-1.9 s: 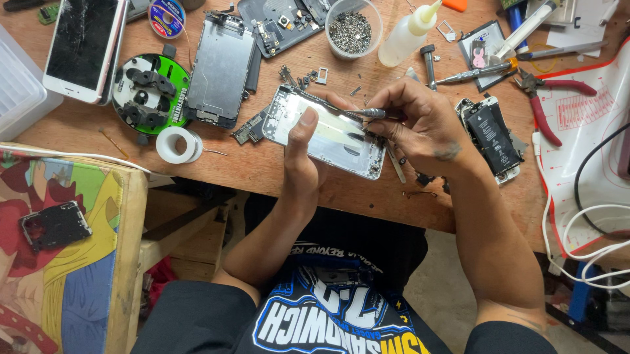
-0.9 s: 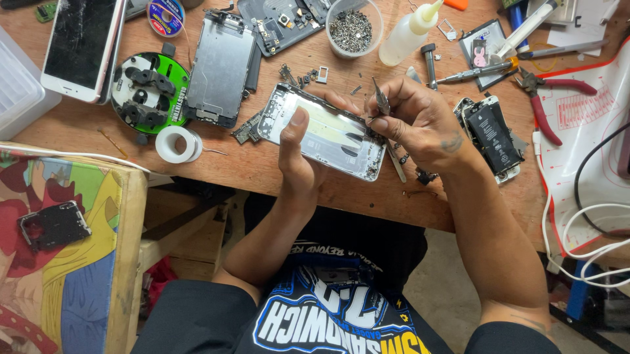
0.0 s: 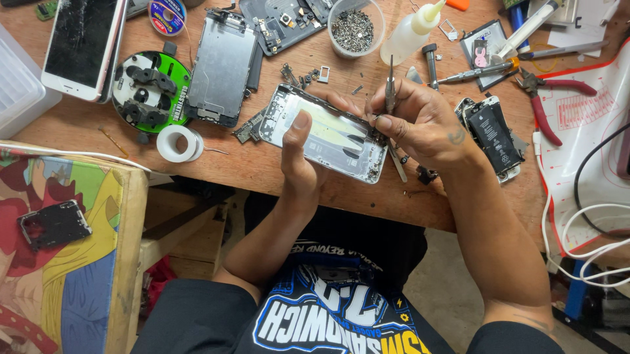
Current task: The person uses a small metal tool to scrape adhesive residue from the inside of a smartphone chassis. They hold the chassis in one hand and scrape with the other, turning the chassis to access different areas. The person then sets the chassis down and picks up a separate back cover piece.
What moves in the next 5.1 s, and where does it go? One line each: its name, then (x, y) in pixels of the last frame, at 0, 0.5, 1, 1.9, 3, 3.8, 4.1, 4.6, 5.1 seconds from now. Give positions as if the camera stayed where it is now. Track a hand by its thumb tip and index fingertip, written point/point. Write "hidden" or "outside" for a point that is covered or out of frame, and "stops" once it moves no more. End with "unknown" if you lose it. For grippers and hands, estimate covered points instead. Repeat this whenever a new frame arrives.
silver smartphone chassis: (324, 134) (322, 133) (321, 131) (274, 122) (306, 122) (331, 120) (332, 120) (356, 123) (357, 108)
metal precision screwdriver with red cap: (390, 90) (397, 91) (382, 101) (381, 101) (494, 138) (421, 99) (425, 101) (449, 91) (427, 76)
small dark flex cable: (369, 116) (373, 110) (366, 106) (349, 96) hidden hidden hidden hidden hidden
left hand: (302, 119)/(341, 110) (300, 114)/(339, 98) (298, 118)/(335, 103) (266, 122)/(253, 80) (303, 117)/(306, 78) (328, 125)/(334, 74) (327, 123)/(338, 75) (364, 153)/(355, 81) (375, 136)/(349, 85)
right hand: (381, 122)/(375, 108) (384, 121)/(385, 103) (381, 118)/(385, 104) (372, 98)/(370, 93) (478, 144)/(486, 128) (410, 104)/(410, 94) (398, 109)/(396, 93) (417, 100)/(411, 95) (438, 96)/(435, 79)

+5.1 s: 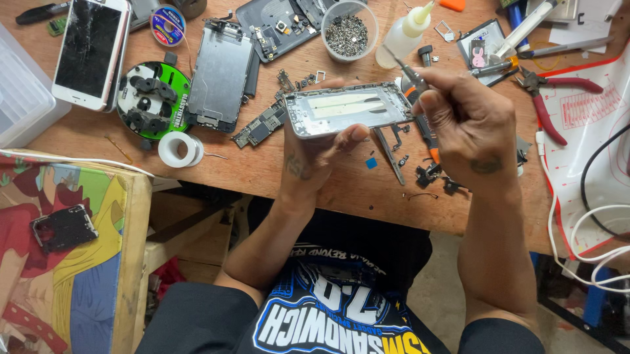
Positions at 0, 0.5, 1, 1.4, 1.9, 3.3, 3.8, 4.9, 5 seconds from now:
metal precision screwdriver with red cap: (413, 77) (396, 121) (392, 121) (390, 120) (391, 121) (394, 123) (395, 121) (388, 122) (388, 121)
left hand: (363, 136)/(341, 88) (369, 135)/(346, 91) (371, 141)/(343, 89) (369, 139)/(343, 90) (374, 140)/(341, 89) (384, 147)/(351, 91) (378, 138)/(352, 91) (376, 142)/(346, 91) (376, 143)/(346, 92)
right hand: (425, 95)/(422, 80) (387, 117)/(402, 119) (386, 117)/(399, 121) (385, 117)/(397, 123) (384, 116)/(397, 123) (388, 130)/(397, 118) (392, 122)/(405, 104) (377, 129)/(397, 103) (390, 122)/(396, 114)

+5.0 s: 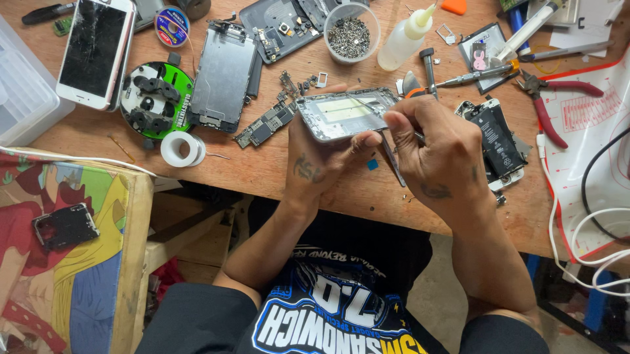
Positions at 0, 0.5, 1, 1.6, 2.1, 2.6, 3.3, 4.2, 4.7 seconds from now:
metal precision screwdriver with red cap: (390, 120) (400, 122) (411, 79) (392, 114) (377, 123) (376, 124) (377, 124) (376, 126) (384, 123)
left hand: (377, 143)/(347, 91) (374, 142)/(343, 91) (370, 137)/(341, 93) (369, 132)/(333, 85) (370, 139)/(338, 85) (371, 139)/(339, 86) (371, 140)/(341, 87) (372, 146)/(344, 85) (371, 145)/(347, 86)
right hand: (391, 121)/(398, 113) (384, 123)/(397, 118) (406, 82)/(418, 77) (387, 114)/(394, 109) (362, 127)/(376, 121) (367, 128)/(377, 123) (367, 128)/(379, 123) (376, 138)/(375, 118) (379, 125)/(404, 100)

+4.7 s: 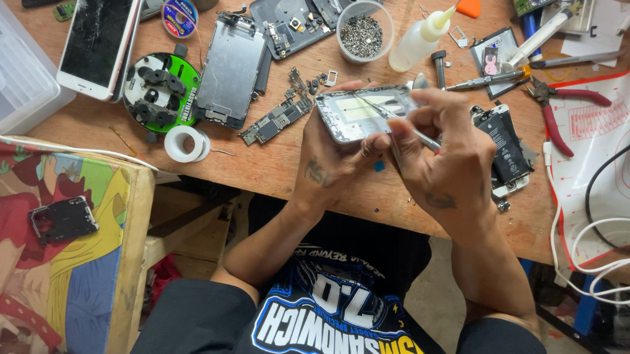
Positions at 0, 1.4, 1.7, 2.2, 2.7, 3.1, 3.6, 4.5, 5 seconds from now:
silver smartphone chassis: (368, 113) (361, 111) (355, 111) (360, 112) (364, 112) (365, 111) (367, 108) stops
metal precision screwdriver with red cap: (399, 123) (408, 118) (413, 87) (404, 113) (387, 123) stops
left hand: (385, 145)/(361, 83) (383, 136)/(354, 82) (375, 128)/(349, 81) (380, 133)/(354, 82) (378, 132)/(358, 81) (380, 130)/(359, 80) (378, 129)/(359, 80) (320, 103)/(357, 78) (320, 96)/(357, 73)
right hand: (393, 125)/(421, 101) (395, 115)/(412, 113) (407, 94)/(414, 83) (401, 115)/(408, 112) (383, 130)/(388, 121) (389, 129)/(389, 120) (387, 126)/(392, 118) (387, 127)/(388, 118) (386, 128)/(386, 119)

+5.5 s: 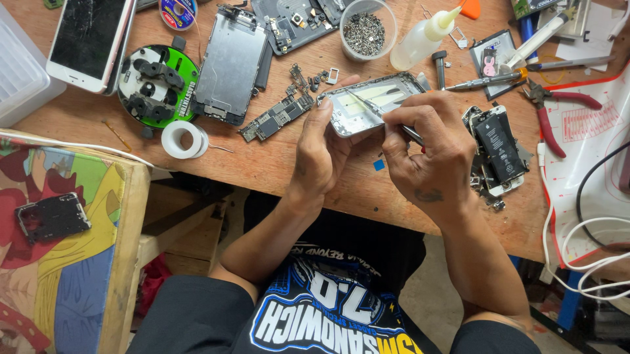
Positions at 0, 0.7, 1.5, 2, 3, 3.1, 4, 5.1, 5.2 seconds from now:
metal precision screwdriver with red cap: (392, 120) (391, 120) (392, 120) (394, 118) (421, 113) (421, 114) (434, 111) (415, 78) (420, 79)
left hand: (322, 96)/(358, 75) (331, 96)/(364, 74) (327, 91)/(362, 72) (323, 92)/(362, 75) (320, 93)/(359, 77) (321, 93)/(358, 76) (353, 135)/(353, 86) (356, 128)/(360, 77) (356, 127)/(358, 75)
right hand: (390, 122)/(391, 115) (380, 131)/(400, 99) (386, 123)/(396, 112) (386, 121)/(394, 110) (422, 115)/(422, 109) (422, 116)/(422, 108) (435, 113)/(437, 101) (411, 83)/(417, 75) (420, 83)/(420, 75)

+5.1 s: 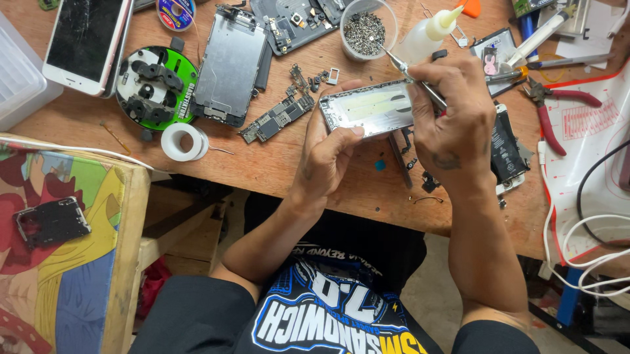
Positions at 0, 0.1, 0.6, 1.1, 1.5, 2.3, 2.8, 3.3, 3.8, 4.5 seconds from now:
silver smartphone chassis: (371, 109) (370, 109) (380, 108) (382, 107) (381, 109) (380, 109) (384, 108) (386, 107) (382, 107) (378, 108)
metal precision screwdriver with red cap: (415, 80) (420, 80) (402, 128) (393, 127) (391, 127) (383, 128) (373, 123) (384, 122) (386, 125) (393, 124)
left hand: (356, 129)/(359, 78) (356, 128)/(357, 76) (382, 135)/(367, 79) (384, 132)/(371, 81) (384, 130)/(370, 84) (329, 101)/(363, 80) (343, 102)/(366, 75) (342, 109)/(365, 84) (339, 108)/(364, 82) (346, 133)/(363, 76)
right hand: (411, 84)/(417, 77) (420, 84)/(421, 76) (397, 128)/(400, 124) (392, 131)/(396, 123) (392, 131)/(395, 127) (387, 129)/(386, 122) (374, 131)/(382, 124) (380, 120)/(388, 111) (383, 138)/(402, 108) (388, 129)/(394, 124)

